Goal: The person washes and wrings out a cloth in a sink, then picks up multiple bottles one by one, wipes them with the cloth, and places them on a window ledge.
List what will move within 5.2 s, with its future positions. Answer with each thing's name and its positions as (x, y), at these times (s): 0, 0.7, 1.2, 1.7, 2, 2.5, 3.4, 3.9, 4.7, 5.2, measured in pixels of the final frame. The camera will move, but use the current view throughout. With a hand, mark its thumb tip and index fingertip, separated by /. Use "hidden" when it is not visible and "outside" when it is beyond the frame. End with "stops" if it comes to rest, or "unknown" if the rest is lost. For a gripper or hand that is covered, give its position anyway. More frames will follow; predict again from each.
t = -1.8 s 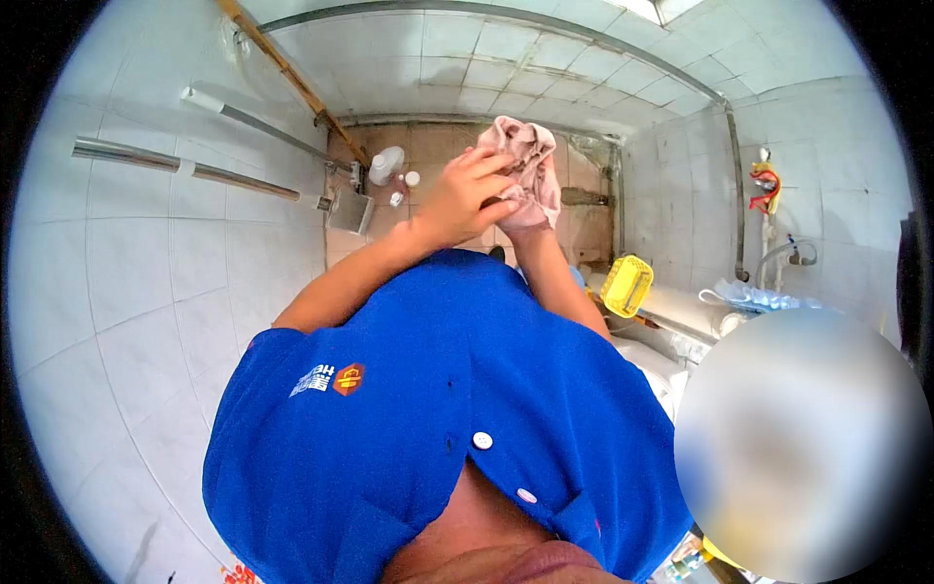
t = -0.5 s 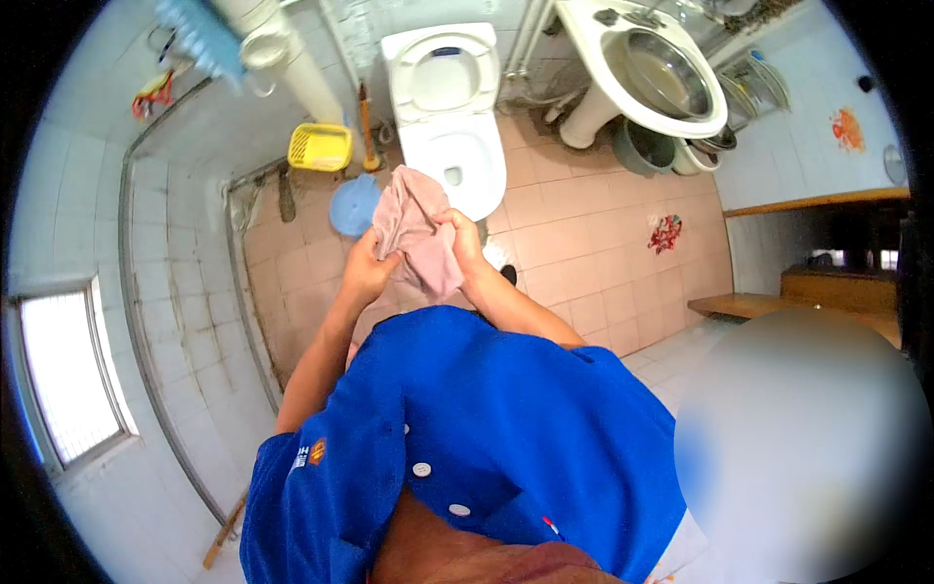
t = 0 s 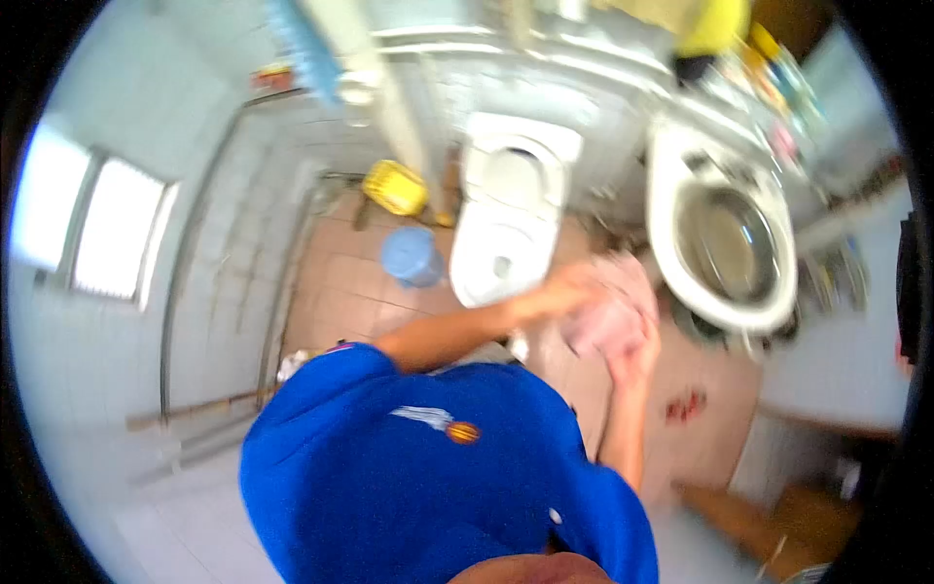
pink cloth: (610, 304) (749, 239) (738, 240) (743, 242) (729, 238) (731, 248) (747, 235) (751, 233) (746, 236) (740, 243)
left hand: (599, 294)/(608, 281) (746, 211)/(745, 205) (732, 232)/(718, 211) (760, 245)/(753, 249) (717, 224)/(712, 228) (729, 226)/(724, 234) (749, 260)/(743, 256) (739, 245)/(735, 242) (743, 243)/(739, 248) (725, 237)/(718, 241)
right hand: (644, 312)/(626, 291) (774, 254)/(772, 252) (760, 245)/(752, 253) (741, 240)/(729, 241) (755, 233)/(740, 240) (741, 230)/(731, 229) (757, 231)/(753, 230) (768, 233)/(765, 228) (759, 236)/(760, 227) (753, 240)/(755, 234)

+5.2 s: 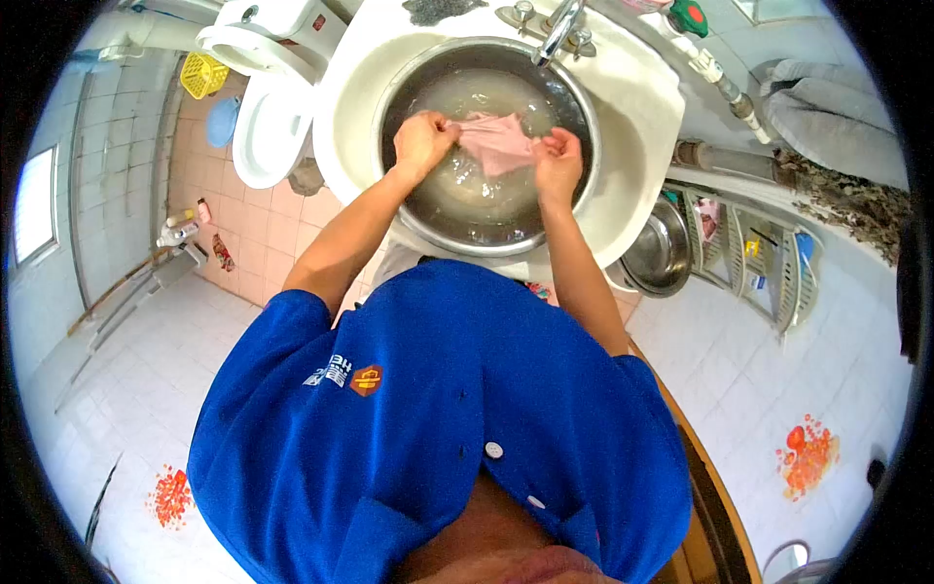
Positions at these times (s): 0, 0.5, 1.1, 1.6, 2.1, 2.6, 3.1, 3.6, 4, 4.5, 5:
pink cloth: (496, 142) (516, 152) (524, 130) (509, 130) (508, 139) (524, 158) (523, 168) (522, 120) (519, 90) (520, 90) (528, 94)
left hand: (455, 129)/(443, 132) (548, 200)/(530, 203) (535, 153)/(528, 164) (488, 125)/(490, 132) (488, 117)/(483, 111) (523, 115)/(516, 126) (520, 123)/(517, 129) (510, 128)/(501, 107) (515, 84)/(515, 69) (527, 72)/(525, 58) (535, 83)/(536, 70)
right hand: (534, 144)/(552, 133) (547, 133)/(517, 133) (558, 136)/(521, 131) (557, 123)/(528, 128) (521, 120)/(506, 116) (523, 122)/(503, 115) (520, 130)/(512, 128) (546, 99)/(535, 93) (572, 60)/(590, 62) (572, 52)/(585, 58) (589, 63)/(592, 57)

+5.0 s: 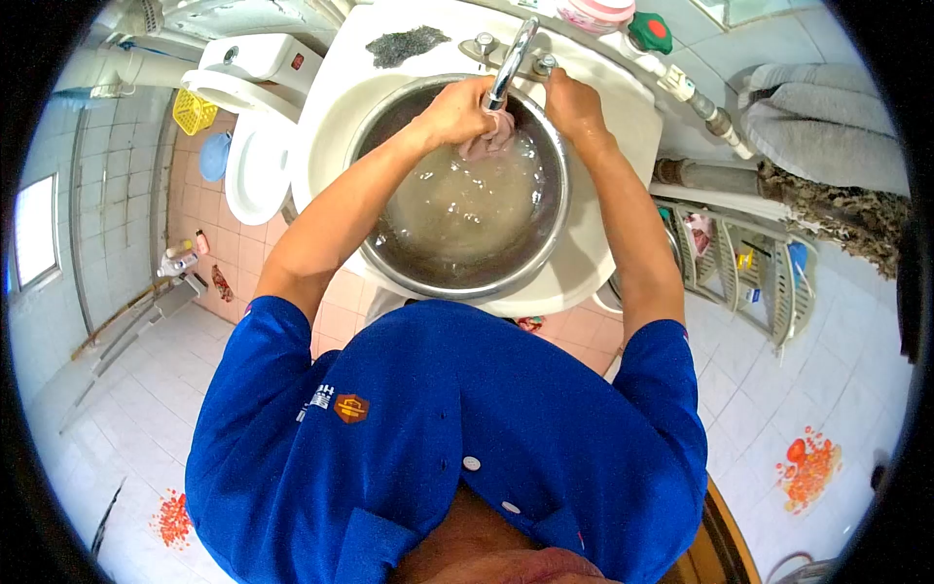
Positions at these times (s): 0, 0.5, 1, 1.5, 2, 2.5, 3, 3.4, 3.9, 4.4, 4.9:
pink cloth: (489, 134) (486, 134) (496, 129) (468, 119) (485, 118) (469, 127) (490, 131) (478, 115) (478, 123) (490, 144) (476, 169)
left hand: (495, 122)/(496, 108) (493, 120)/(496, 104) (507, 137)/(497, 110) (505, 121)/(491, 126) (468, 82)/(478, 83) (498, 128)/(491, 129) (482, 112)/(478, 110) (479, 114)/(470, 122) (502, 149)/(512, 149) (488, 126)/(478, 129) (488, 164)/(492, 141)
right hand: (555, 92)/(558, 85) (557, 92)/(559, 84) (529, 121)/(484, 134) (491, 96)/(477, 103) (516, 105)/(476, 103) (491, 112)/(479, 118) (515, 106)/(478, 106) (479, 112)/(467, 115) (522, 105)/(480, 108) (493, 118)/(480, 128) (511, 122)/(471, 124)

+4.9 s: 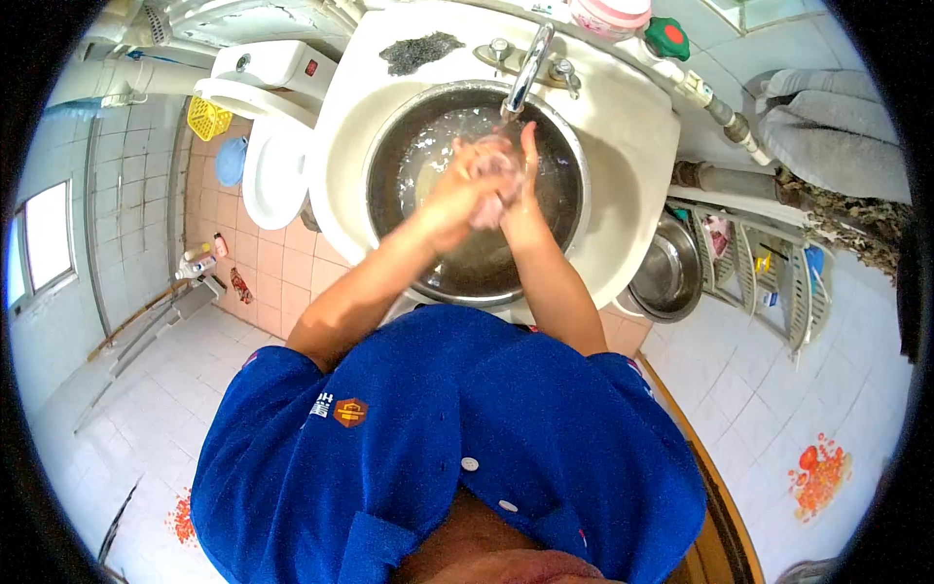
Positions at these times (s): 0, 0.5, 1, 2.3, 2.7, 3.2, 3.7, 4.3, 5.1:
pink cloth: (495, 178) (493, 168) (493, 167) (513, 153) (499, 145) (516, 153) (504, 141) (495, 144) (482, 141)
left hand: (507, 176)/(510, 151) (494, 120)/(488, 122) (503, 134)/(493, 135) (503, 140)/(498, 130) (544, 213)/(538, 186) (508, 131)/(505, 139) (509, 140)/(499, 147) (499, 176)/(496, 115) (485, 118)/(478, 126)
right hand: (528, 129)/(488, 131) (500, 115)/(485, 120) (497, 118)/(485, 123) (520, 115)/(497, 123) (523, 111)/(482, 112) (513, 111)/(489, 126) (511, 114)/(485, 114) (536, 103)/(496, 108) (502, 106)/(484, 121)

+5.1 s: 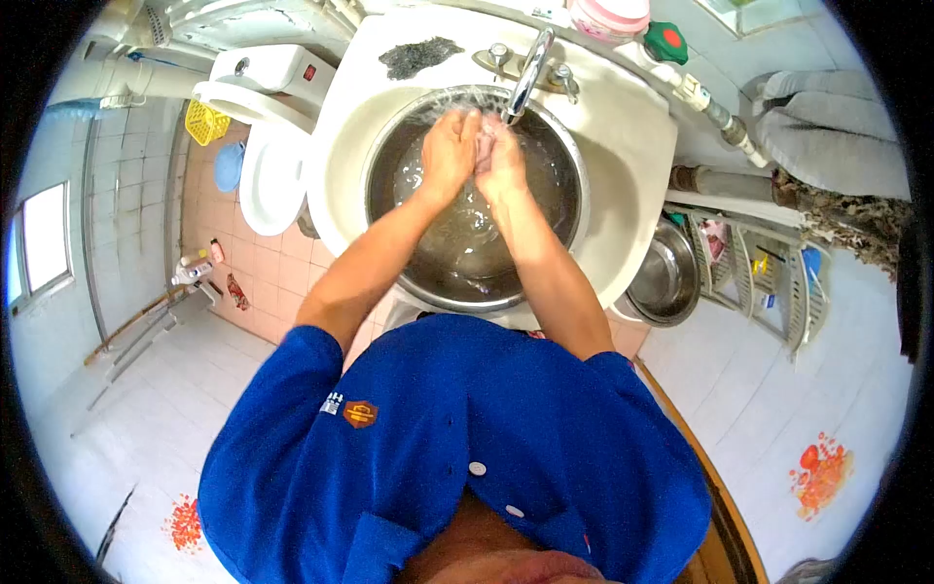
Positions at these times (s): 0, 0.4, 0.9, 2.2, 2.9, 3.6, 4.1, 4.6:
pink cloth: (482, 146) (490, 142) (483, 148) (489, 136) (484, 143) (490, 155) (501, 141) (502, 155)
left hand: (485, 123)/(478, 131) (471, 114)/(464, 121) (480, 116)/(474, 123) (465, 139)/(465, 122) (463, 111)/(458, 104) (473, 161)/(491, 146) (495, 115)/(498, 131) (483, 154)/(493, 146)
right hand: (502, 111)/(483, 126) (521, 117)/(492, 114) (493, 122)/(487, 126) (541, 113)/(508, 108) (505, 115)/(488, 118) (528, 118)/(504, 120) (519, 102)/(500, 107) (534, 127)/(502, 132)

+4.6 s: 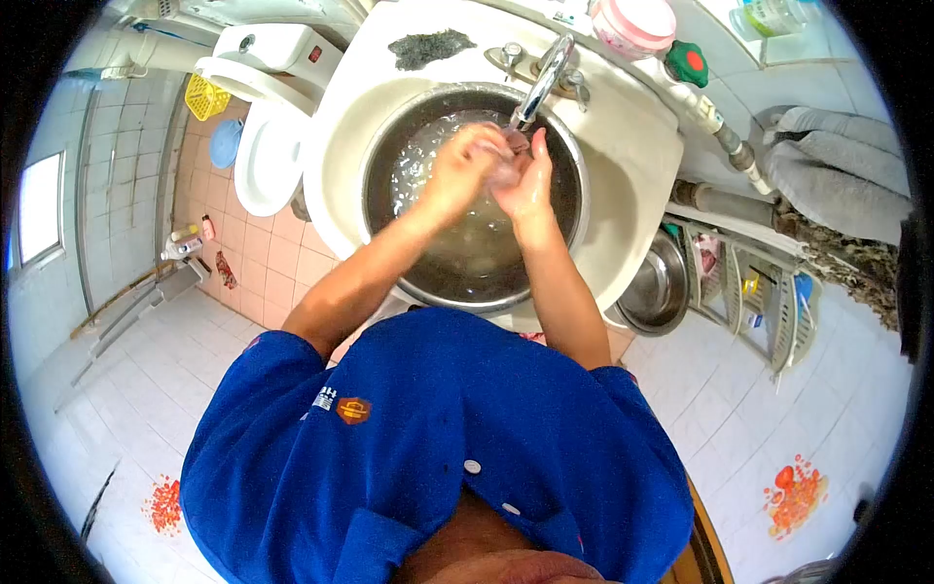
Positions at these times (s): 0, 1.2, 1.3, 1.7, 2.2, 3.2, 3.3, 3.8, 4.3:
pink cloth: (506, 158) (530, 154) (509, 147) (504, 127) (492, 134) (497, 140) (497, 141) (505, 161) (487, 139)
left hand: (488, 155)/(499, 148) (528, 148)/(522, 146) (505, 117)/(499, 119) (531, 163)/(526, 158) (476, 90)/(470, 103) (486, 169)/(494, 117) (485, 162)/(492, 126) (504, 182)/(510, 130) (471, 116)/(487, 122)
right hand: (542, 131)/(509, 134) (523, 118)/(502, 119) (515, 124)/(498, 117) (517, 118)/(491, 114) (526, 119)/(492, 113) (520, 98)/(499, 107) (519, 99)/(502, 106) (537, 118)/(491, 123) (498, 104)/(503, 115)

